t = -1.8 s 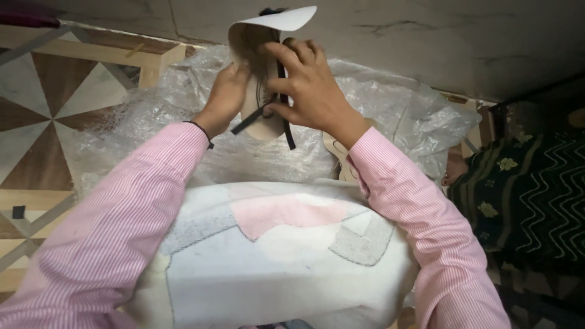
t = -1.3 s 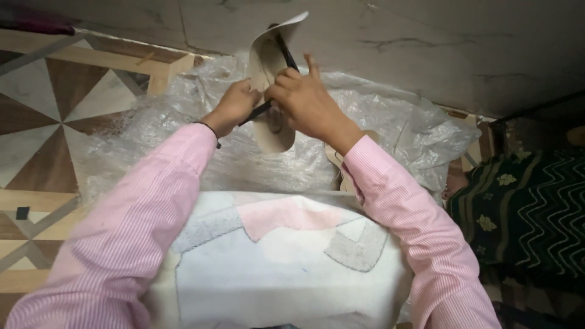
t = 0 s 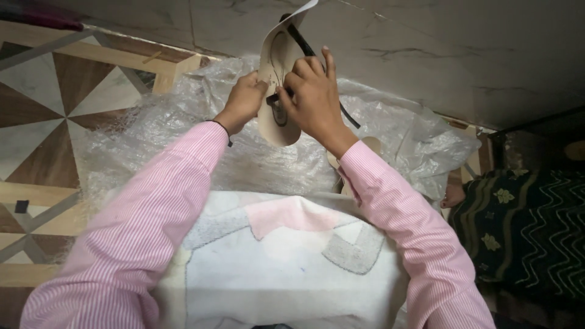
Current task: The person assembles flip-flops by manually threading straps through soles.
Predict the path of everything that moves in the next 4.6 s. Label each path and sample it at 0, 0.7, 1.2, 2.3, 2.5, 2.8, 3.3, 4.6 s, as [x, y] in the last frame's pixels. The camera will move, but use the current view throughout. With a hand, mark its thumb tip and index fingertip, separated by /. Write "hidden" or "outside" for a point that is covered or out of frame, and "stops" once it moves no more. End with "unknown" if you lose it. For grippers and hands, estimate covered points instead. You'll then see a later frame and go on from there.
beige flip-flop with black straps: [279, 77] [283, 83] [290, 85] [271, 71] [272, 70] [275, 77] [273, 74] [263, 72]
left hand: [265, 80]/[273, 83] [267, 89]/[271, 95] [273, 91]/[281, 94] [285, 103]/[282, 97] [279, 106]/[282, 96] [284, 113]/[286, 100] [275, 100]/[275, 89] [282, 102]/[285, 89]
right hand: [279, 89]/[289, 90] [281, 87]/[292, 90] [279, 93]/[288, 94] [295, 72]/[289, 63] [300, 74]/[307, 48] [313, 61]/[312, 53] [322, 60]/[321, 51] [294, 79]/[297, 66]

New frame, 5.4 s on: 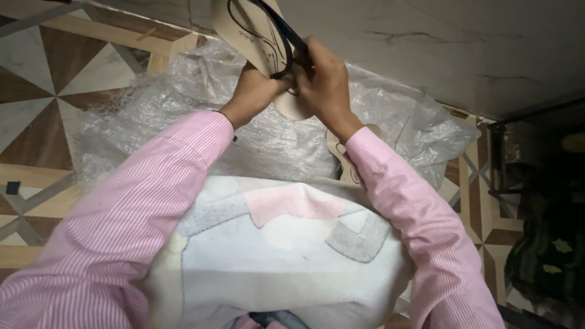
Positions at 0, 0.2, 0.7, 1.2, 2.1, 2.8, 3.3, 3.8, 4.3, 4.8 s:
beige flip-flop with black straps: [266, 50] [273, 55] [279, 51] [390, 88] [349, 124] stops
beige flip-flop with black straps: [343, 160] [343, 160] [343, 160] [343, 160] [400, 132] [283, 27] [312, 70] [294, 29] [305, 39] [306, 37]
left hand: [289, 82]/[289, 66] [287, 83]/[285, 65] [293, 80]/[291, 65] [296, 100]/[290, 91] [291, 115]/[282, 106] [265, 27]/[268, 27] [298, 94]/[295, 79] [262, 20]/[272, 23] [302, 71]/[307, 76] [283, 50]/[294, 56]
right hand: [296, 64]/[302, 50] [308, 53]/[309, 41] [298, 66]/[309, 33] [368, 114]/[369, 113] [445, 141]/[444, 144] [356, 38]/[326, 35] [280, 73]/[290, 24] [307, 81]/[307, 63] [315, 59]/[313, 63] [316, 60]/[326, 63]

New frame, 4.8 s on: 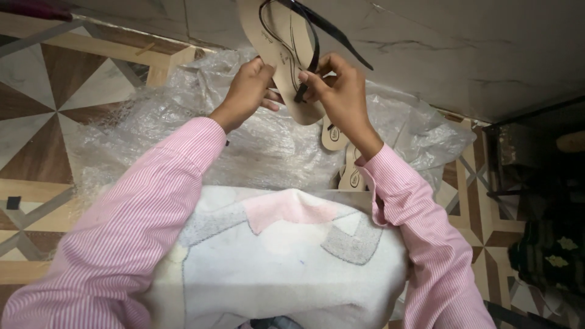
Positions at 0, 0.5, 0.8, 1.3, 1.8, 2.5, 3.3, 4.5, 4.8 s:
beige flip-flop with black straps: [287, 55] [294, 61] [298, 60] [293, 54] [289, 56] [280, 52] [281, 61] [280, 72] [278, 64]
left hand: [272, 63]/[283, 69] [277, 60]/[287, 65] [287, 77]/[292, 62] [287, 83]/[295, 78] [276, 74]/[288, 84] [289, 88]/[291, 78] [285, 78]/[281, 71] [288, 97]/[291, 95] [286, 92]/[285, 79]
right hand: [303, 73]/[313, 75] [310, 63]/[322, 72] [311, 63]/[323, 68] [298, 71]/[318, 72] [286, 87]/[295, 72] [282, 80]/[289, 62] [299, 77]/[314, 85] [320, 64]/[332, 62] [311, 71]/[326, 68]

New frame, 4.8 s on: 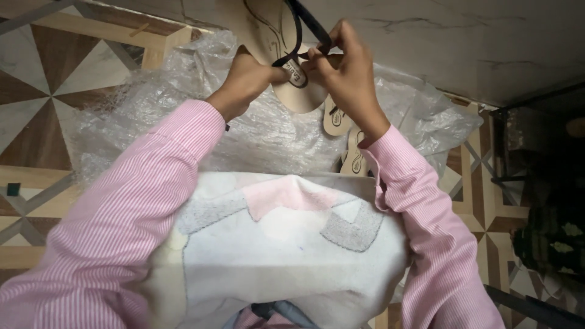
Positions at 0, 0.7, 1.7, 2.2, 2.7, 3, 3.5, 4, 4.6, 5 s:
beige flip-flop with black straps: [279, 44] [277, 49] [271, 48] [275, 52] [274, 52] [277, 51] [319, 65] [333, 71] stops
beige flip-flop with black straps: [355, 154] [355, 154] [355, 154] [355, 154] [355, 154] [355, 154] [355, 154] [355, 154] [376, 129] [381, 116]
left hand: [287, 74]/[286, 60] [286, 80]/[285, 66] [283, 82]/[284, 66] [282, 88]/[285, 65] [284, 88]/[286, 66] [286, 77]/[286, 59] [299, 88]/[298, 80] [279, 118]/[274, 109] [274, 121]/[270, 111] [276, 121]/[270, 112]
right hand: [314, 51]/[329, 48] [318, 50]/[329, 40] [300, 54]/[312, 48] [300, 61]/[307, 56] [303, 58]/[305, 51] [301, 57]/[306, 44] [355, 78]/[351, 72] [373, 156]/[383, 151] [350, 164]/[366, 153] [356, 151]/[372, 138]

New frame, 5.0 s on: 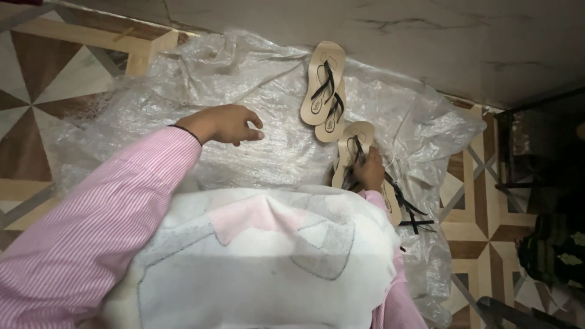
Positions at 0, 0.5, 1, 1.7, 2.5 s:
beige flip-flop with black straps: [354, 153] [396, 89] [231, 67] [187, 67] [220, 80]
left hand: [261, 138]/[257, 127] [257, 135]/[253, 114] [267, 65]/[272, 65] [257, 67]/[261, 76] [254, 62]/[269, 59]
right hand: [351, 161]/[369, 148] [401, 112]/[400, 114] [264, 74]/[286, 8] [247, 98]/[262, 82] [272, 67]/[295, 68]

